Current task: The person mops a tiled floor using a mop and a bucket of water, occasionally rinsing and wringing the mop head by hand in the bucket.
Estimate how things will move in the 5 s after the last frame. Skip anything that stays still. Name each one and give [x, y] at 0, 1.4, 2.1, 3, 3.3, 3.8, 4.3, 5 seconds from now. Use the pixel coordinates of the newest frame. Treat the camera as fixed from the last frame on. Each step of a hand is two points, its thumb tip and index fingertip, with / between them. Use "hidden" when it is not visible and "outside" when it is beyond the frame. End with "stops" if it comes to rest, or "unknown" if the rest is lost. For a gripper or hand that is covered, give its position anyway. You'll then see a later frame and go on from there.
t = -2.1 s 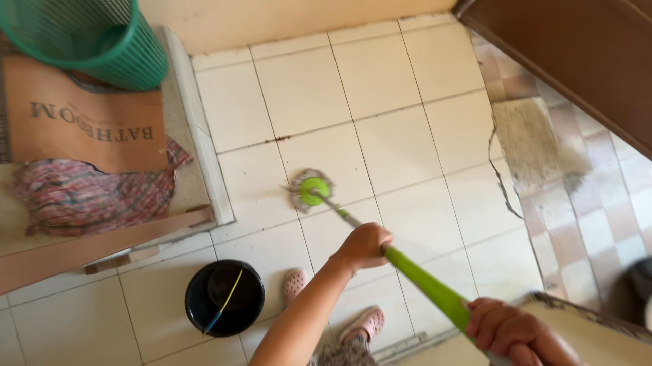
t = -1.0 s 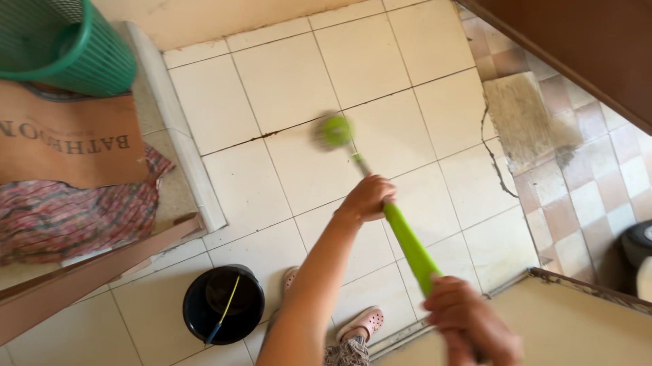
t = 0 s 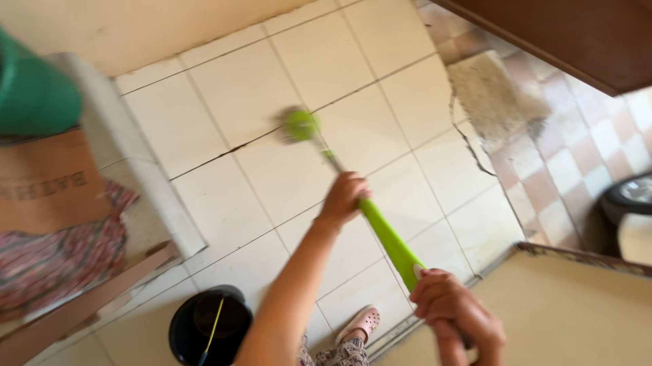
green-handled mop with round string head: [368, 208] [334, 189] [315, 207] [274, 220] [345, 230] [287, 250] [285, 269] [212, 258]
left hand: [370, 193]/[362, 197] [330, 179]/[321, 179] [314, 206]/[309, 205] [288, 214]/[281, 216] [350, 222]/[347, 226] [289, 229]/[283, 234] [283, 248]/[277, 251] [248, 238]/[228, 235]
right hand: [416, 307]/[416, 307] [405, 254]/[396, 259] [415, 253]/[402, 253] [360, 261]/[354, 261] [436, 277]/[442, 288] [361, 322]/[355, 329] [359, 354]/[350, 353] outside

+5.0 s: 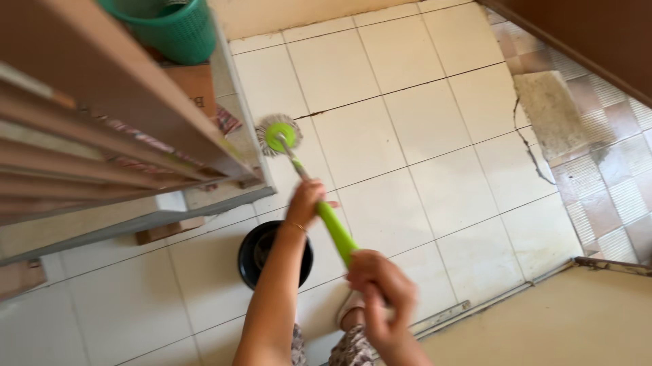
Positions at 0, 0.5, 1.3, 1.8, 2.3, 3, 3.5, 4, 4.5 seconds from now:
green-handled mop with round string head: [325, 210] [314, 225] [331, 233] [325, 244] [329, 242] [364, 225] [406, 209] [428, 197] [455, 209]
left hand: [337, 210]/[320, 204] [327, 219]/[315, 211] [334, 228]/[328, 228] [333, 237]/[322, 239] [333, 232]/[325, 233] [365, 216]/[358, 215] [396, 196]/[394, 201] [422, 206]/[414, 197] [447, 213]/[440, 210]
right hand: [369, 285]/[359, 281] [348, 301]/[342, 305] [386, 303]/[381, 297] [361, 320]/[365, 320] [372, 301]/[374, 316] [414, 305]/[410, 307] [458, 265]/[452, 265] [464, 238]/[460, 234] [502, 241]/[494, 235]

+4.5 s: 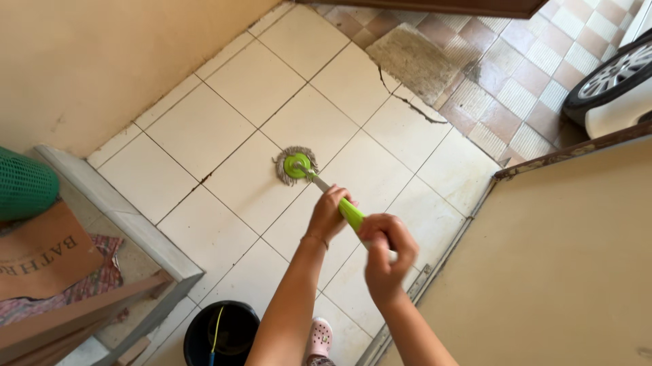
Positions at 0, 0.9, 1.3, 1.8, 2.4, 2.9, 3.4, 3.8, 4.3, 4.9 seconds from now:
green-handled mop with round string head: [346, 207] [253, 284] [201, 348] [199, 347] [183, 341] outside outside outside outside outside
left hand: [355, 203]/[348, 204] [281, 267]/[275, 261] [234, 320]/[228, 317] [244, 316]/[233, 314] [224, 312]/[215, 313] [257, 327]/[244, 330] outside outside outside outside
right hand: [376, 235]/[366, 234] [247, 331]/[240, 330] outside outside outside outside outside outside outside outside

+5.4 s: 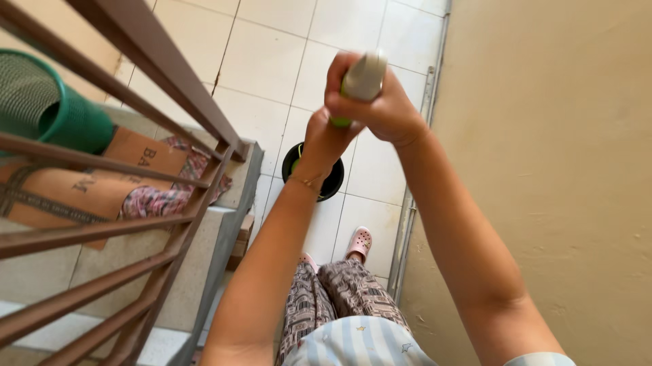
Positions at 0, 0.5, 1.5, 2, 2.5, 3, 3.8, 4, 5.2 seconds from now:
green-handled mop with round string head: [341, 118] [349, 160] [374, 146] [359, 147] [374, 151] [382, 161] [354, 163] [356, 170] [385, 198]
left hand: [366, 116]/[360, 105] [358, 157]/[358, 139] [387, 142]/[376, 123] [370, 151]/[367, 149] [390, 141]/[386, 133] [391, 164]/[383, 146] [358, 174]/[353, 160] [356, 181]/[346, 160] [355, 194]/[357, 192]
right hand: [329, 103]/[337, 92] [335, 150]/[345, 145] [377, 113]/[392, 115] [347, 133]/[361, 134] [368, 117]/[385, 116] [391, 122]/[403, 126] [336, 163]/[350, 158] [344, 152]/[360, 150] [415, 227]/[414, 205]

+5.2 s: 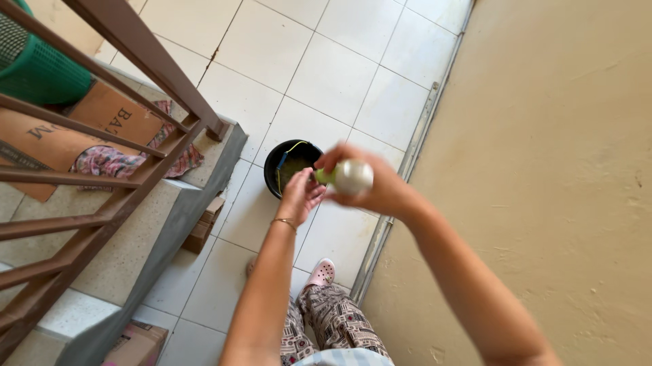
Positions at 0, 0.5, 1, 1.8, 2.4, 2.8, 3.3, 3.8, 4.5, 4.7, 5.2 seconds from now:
green-handled mop with round string head: [326, 177] [354, 231] [333, 222] [320, 201] [329, 200] [324, 198] [317, 189] stops
left hand: [308, 174]/[313, 173] [361, 228]/[378, 238] [293, 218]/[294, 212] [279, 164]/[279, 146] [288, 164]/[283, 148] [305, 150]/[299, 142] [306, 153]/[305, 153] [311, 154]/[304, 149] [290, 141]/[294, 141] [281, 152]/[296, 147] [301, 137]/[305, 143]
right hand: [326, 200]/[329, 177] [358, 240]/[362, 230] [335, 236]/[342, 242] [315, 185]/[322, 180] [319, 180]/[317, 172] [322, 197]/[318, 191] [326, 146]/[322, 147] [310, 142]/[309, 144] [318, 144]/[316, 136] [311, 140]/[309, 137] [308, 139]/[311, 146]

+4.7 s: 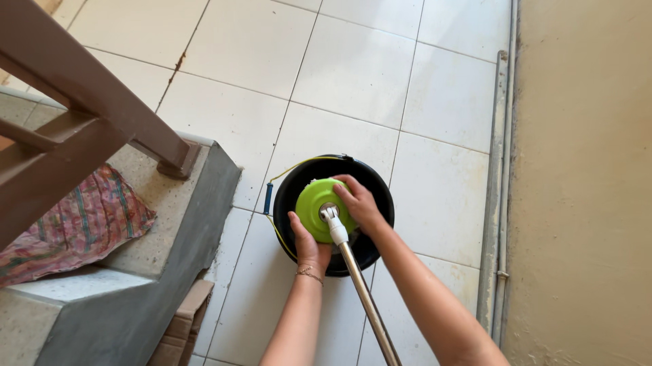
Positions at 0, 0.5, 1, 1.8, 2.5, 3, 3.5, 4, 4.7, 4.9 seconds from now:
green-handled mop with round string head: [351, 264] [357, 267] [354, 258] [357, 273] [363, 271] [360, 261] [351, 259] [351, 262] [352, 270] [351, 270]
left hand: [290, 213]/[313, 202] [319, 183]/[327, 194] [306, 190]/[318, 195] [333, 193]/[331, 207] [333, 195]/[343, 191] [323, 191]/[327, 185] [312, 180]/[318, 200] [316, 187]/[307, 175] [330, 189]/[330, 204] [326, 189]/[326, 207]
right hand: [337, 184]/[332, 181] [332, 183]/[338, 196] [366, 193]/[353, 198] [343, 190]/[337, 198] [338, 186]/[342, 192] [345, 190]/[347, 199] [354, 178]/[343, 183] [348, 182]/[340, 187] [338, 188]/[332, 202] [338, 188]/[334, 199]

